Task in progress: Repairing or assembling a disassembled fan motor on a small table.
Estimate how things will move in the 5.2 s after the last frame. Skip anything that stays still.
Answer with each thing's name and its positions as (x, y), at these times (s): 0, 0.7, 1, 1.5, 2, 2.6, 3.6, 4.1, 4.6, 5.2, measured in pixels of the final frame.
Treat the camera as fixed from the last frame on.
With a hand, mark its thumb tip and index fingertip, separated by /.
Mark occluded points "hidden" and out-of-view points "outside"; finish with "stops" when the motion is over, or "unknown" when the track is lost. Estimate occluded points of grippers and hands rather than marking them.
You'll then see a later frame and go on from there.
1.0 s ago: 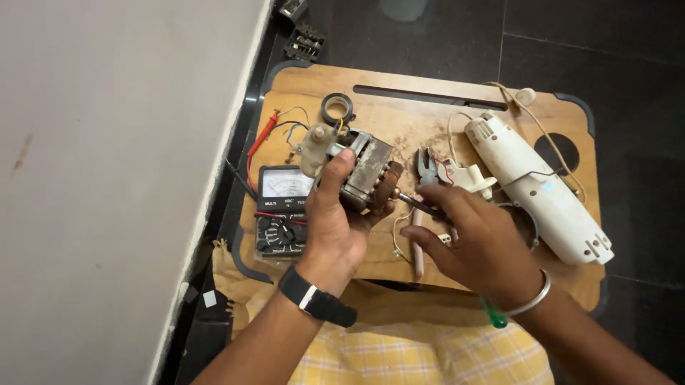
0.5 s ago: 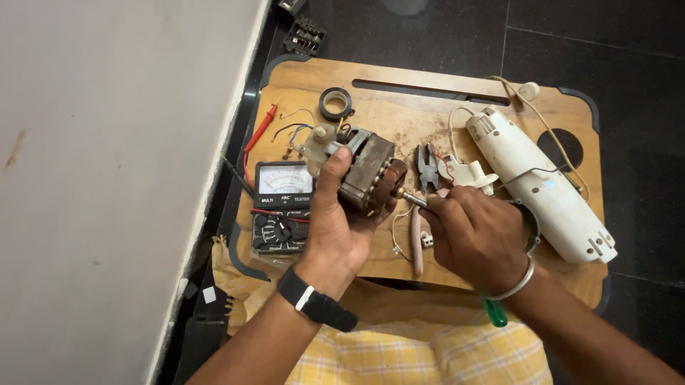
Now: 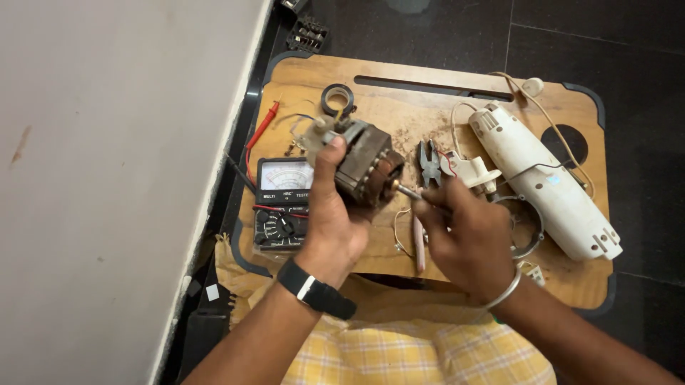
metal fan motor with shaft and gearbox: (362, 163) (365, 156) (369, 156) (378, 151) (376, 147) (371, 142) (407, 186) (413, 165) (391, 173) (392, 171)
left hand: (335, 148)/(359, 140) (347, 140)/(366, 138) (356, 138)/(372, 136) (366, 139)/(369, 126) (366, 145)/(379, 126) (358, 132)/(375, 118) (386, 183)/(410, 144) (390, 151)/(389, 141) (404, 211)/(365, 160) (407, 205)/(366, 152)
right hand: (419, 204)/(432, 209) (423, 195)/(431, 213) (412, 199)/(430, 198) (424, 175)/(427, 198) (430, 177)/(436, 184) (471, 149)/(455, 162) (422, 238)/(440, 130) (417, 219)/(432, 122) (401, 224)/(413, 150) (406, 210)/(415, 140)

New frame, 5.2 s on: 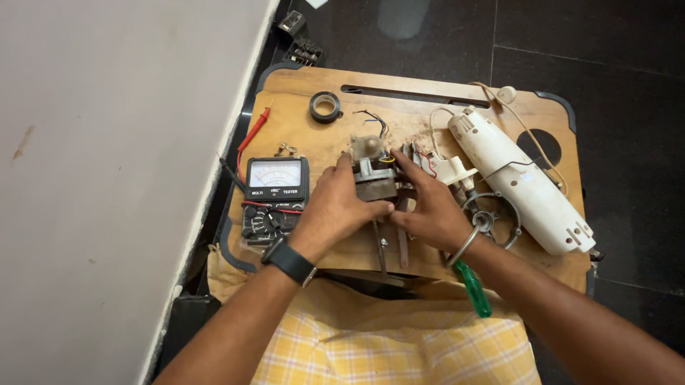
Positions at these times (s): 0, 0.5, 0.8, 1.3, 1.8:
small white plastic pivot bracket: (453, 171) (453, 171) (453, 171) (453, 171) (449, 150)
left hand: (388, 210)/(351, 161) (374, 220)/(351, 165) stops
right hand: (388, 215)/(396, 150) (445, 187)/(444, 171) (491, 204)/(494, 196) (490, 199)/(492, 197) (497, 170)/(485, 158)

